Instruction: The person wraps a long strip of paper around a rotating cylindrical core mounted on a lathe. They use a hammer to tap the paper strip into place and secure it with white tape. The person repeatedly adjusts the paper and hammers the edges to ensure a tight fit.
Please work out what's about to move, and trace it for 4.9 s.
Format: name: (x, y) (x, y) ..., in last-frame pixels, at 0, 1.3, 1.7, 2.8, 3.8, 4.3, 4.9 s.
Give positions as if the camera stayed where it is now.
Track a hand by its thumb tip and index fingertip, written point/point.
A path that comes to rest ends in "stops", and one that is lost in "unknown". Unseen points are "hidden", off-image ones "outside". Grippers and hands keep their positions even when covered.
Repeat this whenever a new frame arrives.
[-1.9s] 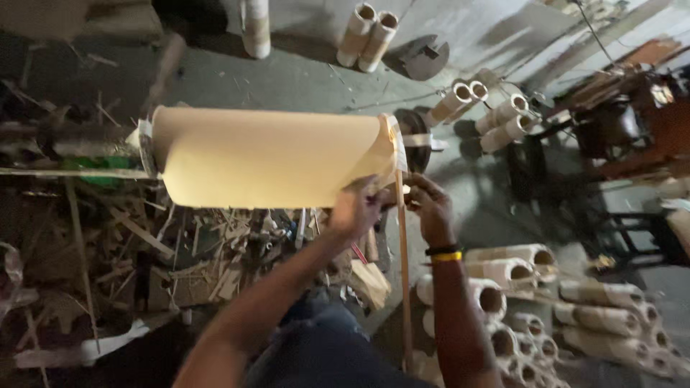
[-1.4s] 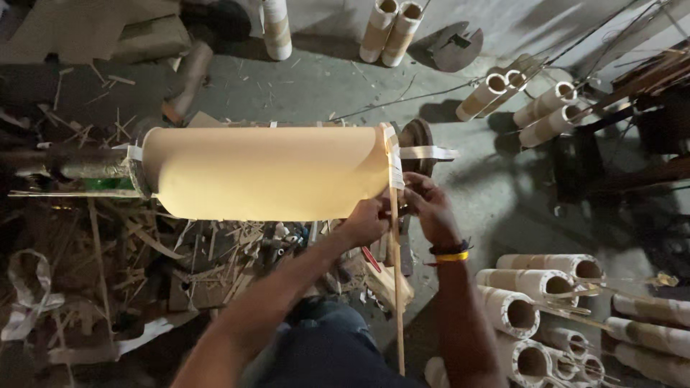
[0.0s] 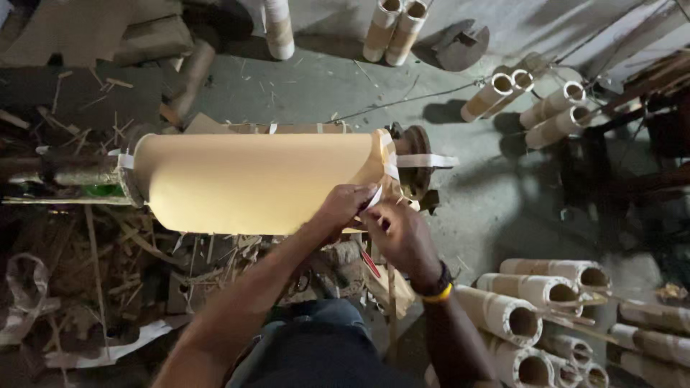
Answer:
long thin wooden strip: (391, 280) (387, 219) (396, 279) (395, 307) (398, 311) (402, 262) (402, 260)
white tape strip: (374, 198) (354, 189) (341, 189) (337, 215) stops
left hand: (371, 196)/(373, 208) (351, 193)/(355, 195) (319, 186)/(315, 181) (386, 217)/(398, 238) (384, 210)/(402, 228) (389, 225)/(393, 244) (392, 229)/(397, 251)
right hand: (367, 222)/(371, 221) (327, 246)/(335, 239) (402, 280)/(391, 286) (396, 274)/(386, 286) (390, 280)/(378, 289) (389, 283)/(378, 289) (428, 218)/(428, 216)

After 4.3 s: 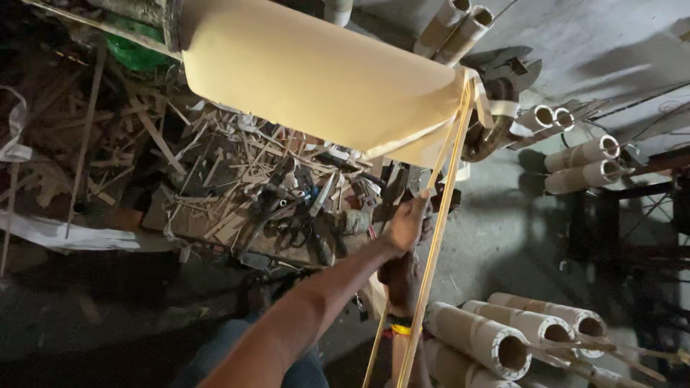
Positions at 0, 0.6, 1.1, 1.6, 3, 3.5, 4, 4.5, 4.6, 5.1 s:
long thin wooden strip: (427, 237) (436, 229) (433, 236) (431, 228) (437, 215) (437, 215) (441, 215) (442, 223) (438, 222) (436, 219)
white tape strip: (404, 141) (404, 141) (404, 141) (435, 138) (445, 145) (438, 146) (437, 111) (432, 103) (427, 100) (440, 94)
left hand: (428, 191)/(424, 215) (436, 191)/(434, 217) (438, 196)/(437, 219) (417, 158)/(411, 146) (430, 169)/(426, 164) (426, 170)/(424, 174) (410, 135)/(408, 147) (392, 140)/(397, 137) (390, 136)/(397, 129) (411, 110)/(403, 121)
right hand: (405, 257)/(393, 259) (490, 182)/(485, 183) (465, 144)/(456, 160) (459, 146)/(437, 165) (459, 175)/(455, 170) (485, 154)/(468, 160) (472, 111)/(481, 120) (474, 120)/(475, 131) (474, 122)/(466, 138) (472, 123)/(470, 138)

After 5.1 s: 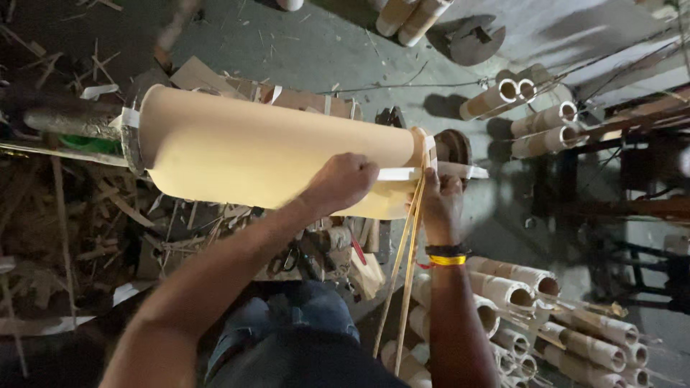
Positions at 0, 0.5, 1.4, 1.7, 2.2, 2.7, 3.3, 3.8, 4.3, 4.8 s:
long thin wooden strip: (406, 253) (401, 253) (423, 156) (420, 187) (415, 239) stops
white tape strip: (397, 174) (390, 170) (396, 159) (389, 178) (363, 188) (369, 197) (381, 189) (389, 187) (390, 187) (381, 187)
metal hammer: (242, 253) (242, 253) (242, 253) (242, 253) (242, 253) (241, 246) (239, 238) (281, 261) (483, 123) (432, 151)
left hand: (374, 169)/(368, 175) (385, 138)/(386, 154) (389, 151)/(387, 147) (385, 152)/(380, 164) (259, 273)/(246, 256) (259, 252)/(253, 237) (243, 243)/(233, 227) (244, 277)/(265, 260) (430, 139)/(410, 145) (409, 161)/(394, 151)
right hand: (431, 169)/(430, 180) (425, 173)/(425, 183) (399, 158)/(405, 148) (381, 163)/(379, 151) (373, 189)/(366, 178) (371, 203)/(370, 191) (358, 202)/(359, 189) (358, 206)/(363, 189) (356, 214)/(362, 195) (341, 223)/(348, 198)

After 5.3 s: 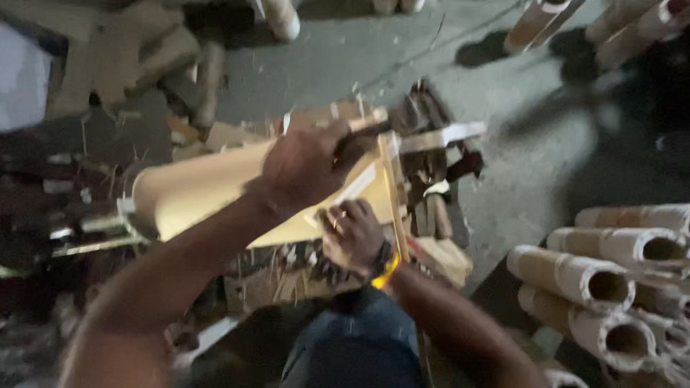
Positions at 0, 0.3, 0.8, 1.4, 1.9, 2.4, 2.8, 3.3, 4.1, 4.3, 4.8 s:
tan paper sheet wrapped on a cylinder: (259, 189) (259, 189) (259, 189) (259, 189) (259, 189) (259, 189) (238, 205) (241, 200) (276, 179) (261, 188) (256, 186)
white tape strip: (354, 188) (352, 187) (354, 184) (363, 172) (354, 190) (346, 192) (345, 196) (345, 198) (348, 192) (362, 183) (379, 168)
metal hammer: (345, 145) (343, 151) (295, 190) (338, 193) (235, 312) (289, 258) (289, 263) (288, 270) stops
left hand: (361, 149)/(344, 140) (371, 149)/(352, 140) (291, 156)/(307, 178) (332, 158)/(344, 178) (271, 288)/(264, 279) (298, 247)/(296, 245) (265, 275)/(264, 283) (272, 166)/(232, 110) (270, 209)/(229, 164) (333, 196)/(316, 193) (382, 175)/(370, 179)
right hand: (325, 237)/(318, 216) (322, 239)/(314, 216) (319, 247)/(324, 240) (322, 233)/(318, 217) (326, 223)/(324, 205) (328, 215)/(325, 202) (331, 218)/(324, 205) (339, 222)/(329, 210) (340, 222)/(339, 214) (342, 221)/(340, 220) (370, 224)/(380, 210)

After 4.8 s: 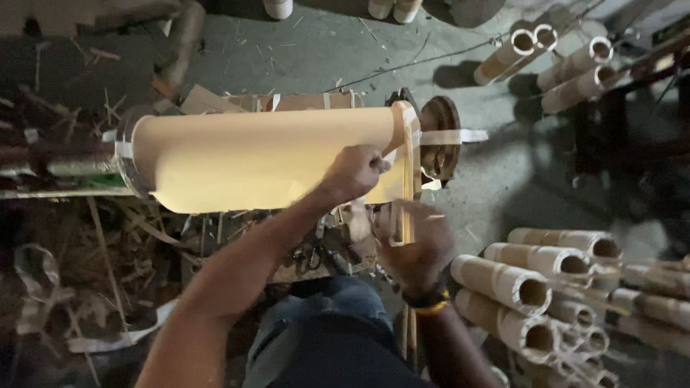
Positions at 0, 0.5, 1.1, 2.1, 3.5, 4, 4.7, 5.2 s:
long thin wooden strip: (409, 232) (410, 245) (413, 245) (410, 246) (405, 259) (403, 241) stops
white tape strip: (388, 161) (395, 154) (397, 152) (392, 153) (403, 190) (391, 172) (407, 155) (395, 161)
left hand: (391, 167)/(377, 169) (386, 163)/(379, 165) (391, 161)/(382, 163) (382, 160)/(370, 168) (439, 164)/(427, 166) (388, 167)/(386, 161) (397, 179)/(392, 172) (385, 166)/(381, 169)
right hand: (392, 207)/(402, 196) (413, 147)/(403, 165) (413, 148)/(404, 162) (407, 153)/(412, 159) (413, 155)/(400, 159) (409, 174)/(396, 175) (400, 174)/(390, 190) (416, 158)/(404, 167)

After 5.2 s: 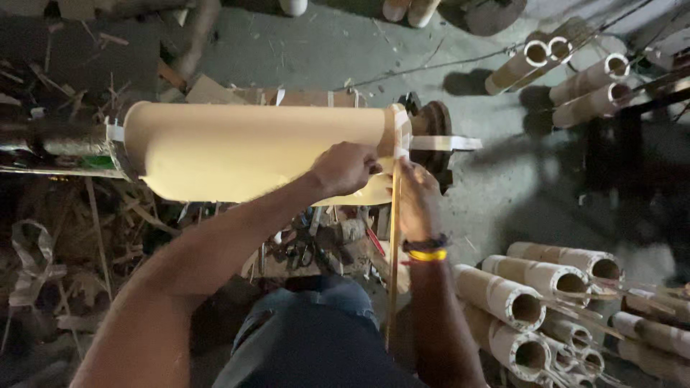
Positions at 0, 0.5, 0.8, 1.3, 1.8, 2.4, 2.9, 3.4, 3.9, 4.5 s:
long thin wooden strip: (394, 248) (395, 263) (388, 283) (399, 258) (429, 241) (396, 248) (382, 209) (382, 210) (384, 170) (388, 154)
white tape strip: (388, 164) (363, 179) (375, 170) (424, 202) (476, 186) (433, 198) (391, 194) (392, 188) (386, 185) (387, 179)
metal hammer: (262, 253) (262, 253) (262, 253) (258, 246) (254, 238) (257, 235) (226, 250) (373, 89) (354, 80) (367, 123)
left hand: (377, 168)/(374, 171) (383, 169)/(373, 175) (377, 166)/(365, 170) (393, 235)/(392, 218) (261, 268)/(254, 258) (261, 241)/(252, 245) (231, 262)/(224, 249) (385, 101)/(384, 76) (380, 54)/(374, 52) (384, 119)/(386, 92)
right hand: (408, 162)/(397, 171) (402, 141)/(408, 169) (385, 177)/(405, 155) (409, 170)/(407, 175) (455, 161)/(438, 175) (426, 165)/(406, 178) (406, 172)/(384, 183) (408, 167)/(384, 180) (403, 164)/(380, 175) (400, 160)/(385, 173)

